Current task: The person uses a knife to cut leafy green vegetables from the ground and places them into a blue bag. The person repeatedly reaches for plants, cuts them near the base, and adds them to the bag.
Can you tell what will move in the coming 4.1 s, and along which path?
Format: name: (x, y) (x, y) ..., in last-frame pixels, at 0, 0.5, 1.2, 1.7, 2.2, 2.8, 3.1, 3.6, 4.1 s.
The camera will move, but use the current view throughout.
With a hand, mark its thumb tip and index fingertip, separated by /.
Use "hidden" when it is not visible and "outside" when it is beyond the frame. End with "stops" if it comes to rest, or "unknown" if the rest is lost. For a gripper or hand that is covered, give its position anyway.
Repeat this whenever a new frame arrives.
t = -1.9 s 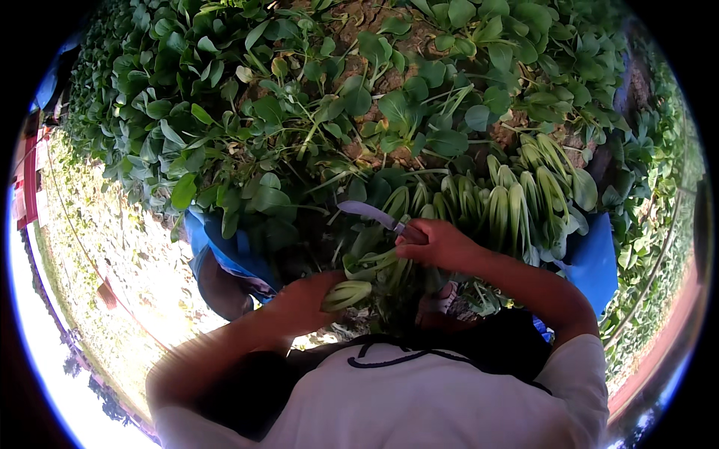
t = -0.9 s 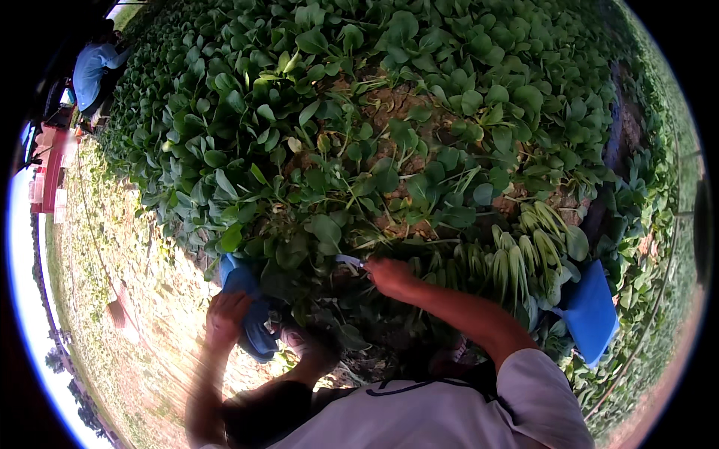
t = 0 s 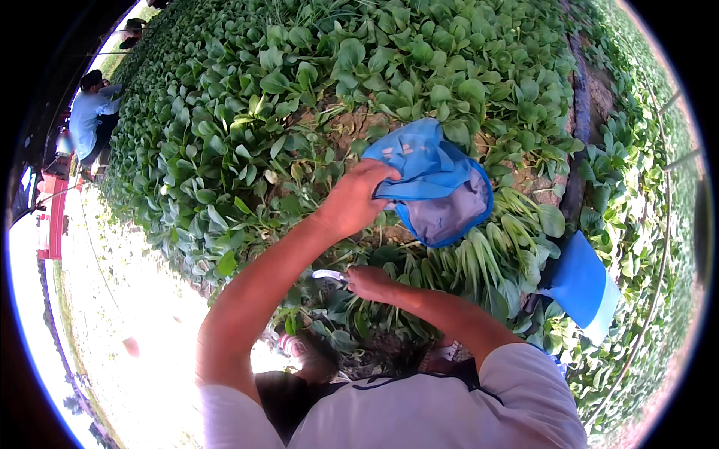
curved knife with wooden handle: (335, 276) (336, 260) (322, 262) (336, 266) (329, 271) (268, 220) (269, 230) (325, 300) (331, 308)
bunch of bok choy: hidden hidden hidden (296, 277) (284, 275) (242, 269) (264, 269) (289, 322) (290, 325)
left hand: (381, 201)/(397, 177) (276, 290)/(278, 279) (307, 318)/(316, 308) (290, 285)/(289, 274) (280, 294)/(279, 290) (235, 284)/(237, 274) (271, 274)/(259, 244) (288, 331)/(291, 313) (291, 333)/(292, 317)
right hand: (349, 286)/(353, 281) (344, 273)/(348, 259) (330, 272)/(330, 259) (339, 277)/(336, 265) (332, 278)/(332, 265) (261, 252)/(265, 250) (266, 263)/(272, 255) (337, 311)/(336, 295) (336, 318)/(333, 300)

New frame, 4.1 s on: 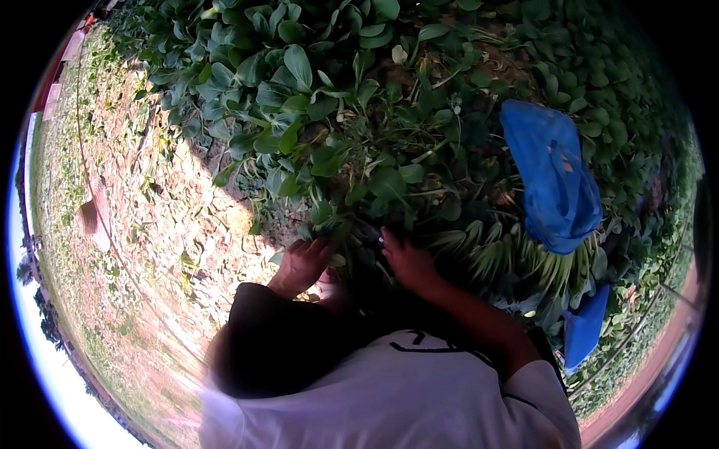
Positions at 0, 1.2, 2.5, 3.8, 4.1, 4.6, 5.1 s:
curved knife with wooden handle: (380, 239) (367, 247) (356, 130) (359, 120) (348, 145) (318, 142) (306, 135)
bunch of bok choy: (326, 247) (325, 244) (300, 150) (290, 198) (322, 202) (277, 161) (270, 158)
left hand: (323, 257)/(334, 238) (320, 259)/(322, 242) (292, 143)/(310, 119) (288, 205)/(285, 176) (313, 219)/(318, 175) (262, 157)/(262, 129) (267, 167)/(258, 144)
right hand: (383, 253)/(385, 230) (380, 259)/(385, 246) (360, 147)/(361, 124) (347, 155)/(344, 147) (349, 182)/(354, 163) (325, 156)/(327, 134) (313, 147)/(314, 131)

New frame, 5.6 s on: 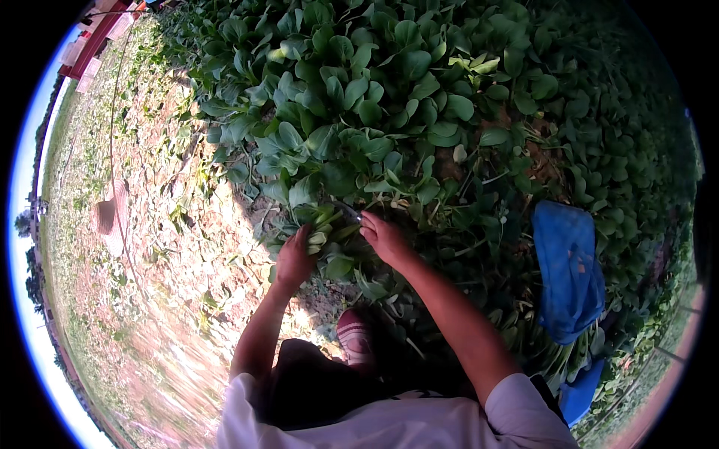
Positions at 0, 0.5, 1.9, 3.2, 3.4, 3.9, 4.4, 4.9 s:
curved knife with wooden handle: (354, 214) (386, 194) (410, 220) (461, 182) (414, 192) (375, 171) (363, 183) (376, 152)
bunch of bok choy: (318, 236) (330, 284) (365, 218) (331, 170) (326, 163) (319, 170) (308, 155) (307, 167)
left hand: (316, 251)/(309, 223) (339, 293)/(340, 267) (354, 223)/(369, 195) (346, 171)/(374, 143) (312, 167)/(339, 127) (304, 176)/(326, 146) (298, 171)/(315, 139) (297, 181)/(321, 147)
right hand: (358, 228)/(363, 209) (388, 237)/(392, 216) (417, 237)/(423, 221) (460, 208)/(461, 208) (415, 212)/(420, 204) (371, 185)/(380, 169) (362, 198)/(372, 185) (363, 157)/(364, 163)

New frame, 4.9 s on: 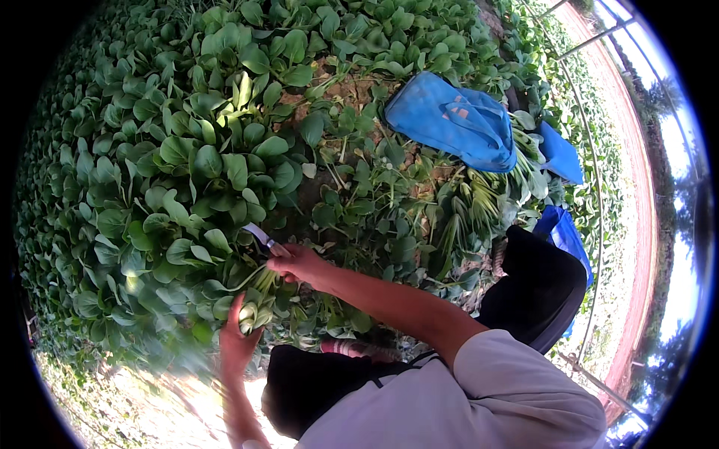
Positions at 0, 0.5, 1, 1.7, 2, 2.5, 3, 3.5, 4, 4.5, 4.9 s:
curved knife with wooden handle: (270, 242) (192, 196) (337, 175) (292, 165) (280, 170) (283, 165) (286, 159) (289, 154) (320, 118) (284, 178) (272, 188)
bunch of bok choy: (255, 311) (227, 270) (243, 275) (233, 199) (241, 211) (239, 217) (240, 220) (288, 242) (253, 225) (254, 220) (257, 229)
left hand: (263, 325)/(243, 291) (251, 288)/(214, 244) (243, 300)/(230, 250) (239, 214)/(210, 177) (247, 227)/(223, 208) (246, 234)/(226, 217) (247, 237)/(227, 217) (289, 254)/(280, 209) (275, 222)/(244, 219) (263, 234)/(228, 201) (265, 250)/(229, 219)
right hand: (270, 258)/(273, 258) (229, 240)/(233, 217) (352, 181)/(354, 167) (307, 173)/(302, 163) (287, 174)/(283, 164) (284, 179)/(282, 175) (285, 184)/(283, 179) (306, 163)/(299, 181) (335, 141)/(322, 142) (297, 183)/(291, 176) (286, 195)/(276, 186)

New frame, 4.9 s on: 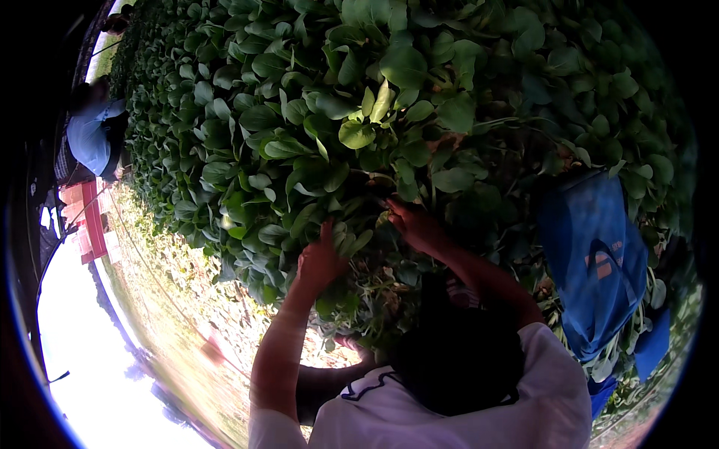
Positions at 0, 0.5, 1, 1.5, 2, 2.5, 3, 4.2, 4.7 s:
curved knife with wooden handle: (383, 204) (385, 202) (387, 200) (390, 197) (415, 189) (365, 193) (372, 202) (379, 190) hidden
bunch of bok choy: (348, 240) (351, 254) (351, 254) (361, 284) (382, 235) (326, 227) (328, 236) (338, 212) (308, 214)
left hand: (346, 263)/(328, 218) (344, 279)/(331, 237) (342, 276)/(328, 238) (364, 310)/(346, 258) (383, 264)/(373, 207) (324, 246)/(310, 208) (325, 256)/(316, 223) (328, 231)/(322, 180) (305, 227)/(287, 190)
right hand: (392, 219)/(390, 202) (397, 237)/(395, 219) (398, 245)/(398, 230) (390, 232)/(386, 214) (412, 224)/(416, 211) (373, 209)/(372, 188) (376, 217)/(374, 199) (391, 211)/(392, 189) (360, 183)/(361, 177)

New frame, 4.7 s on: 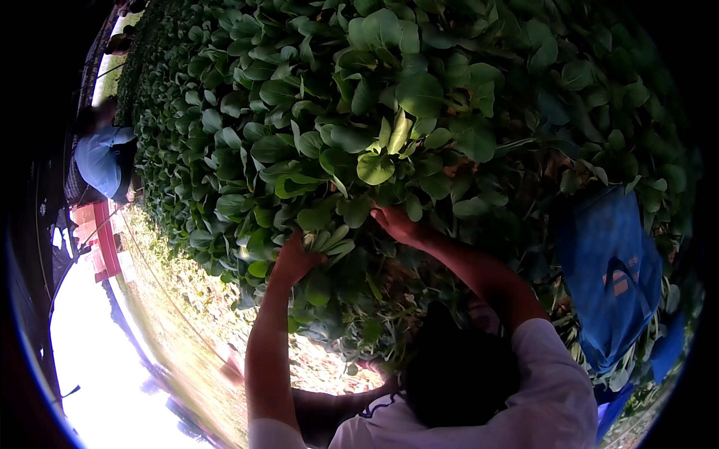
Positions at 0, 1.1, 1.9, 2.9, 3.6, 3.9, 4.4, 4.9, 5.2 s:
curved knife with wooden handle: hidden (459, 214) (506, 161) (496, 109) (449, 88) (421, 88) (421, 93) stops
bunch of bok choy: (327, 242) (353, 286) (440, 230) stops
bunch of bok choy: hidden hidden (467, 114) (442, 149) (381, 94) (366, 105) (367, 115) (368, 112) (361, 106)
left hand: (325, 257)/(304, 220) (369, 317)/(341, 267) (465, 159)/(488, 125) (425, 161)/(425, 140) (385, 103)/(382, 84) (373, 115)/(365, 98) (376, 119)/(366, 103) (379, 115)/(370, 98) (366, 118)/(358, 102)
right hand: (378, 210)/(379, 203) (464, 250)/(460, 234) (509, 180)/(515, 167) (492, 141)/(481, 137) (450, 112)/(453, 91) (432, 106)/(434, 89) (429, 111)/(429, 93) (428, 112)/(428, 97) (422, 121)/(424, 99)

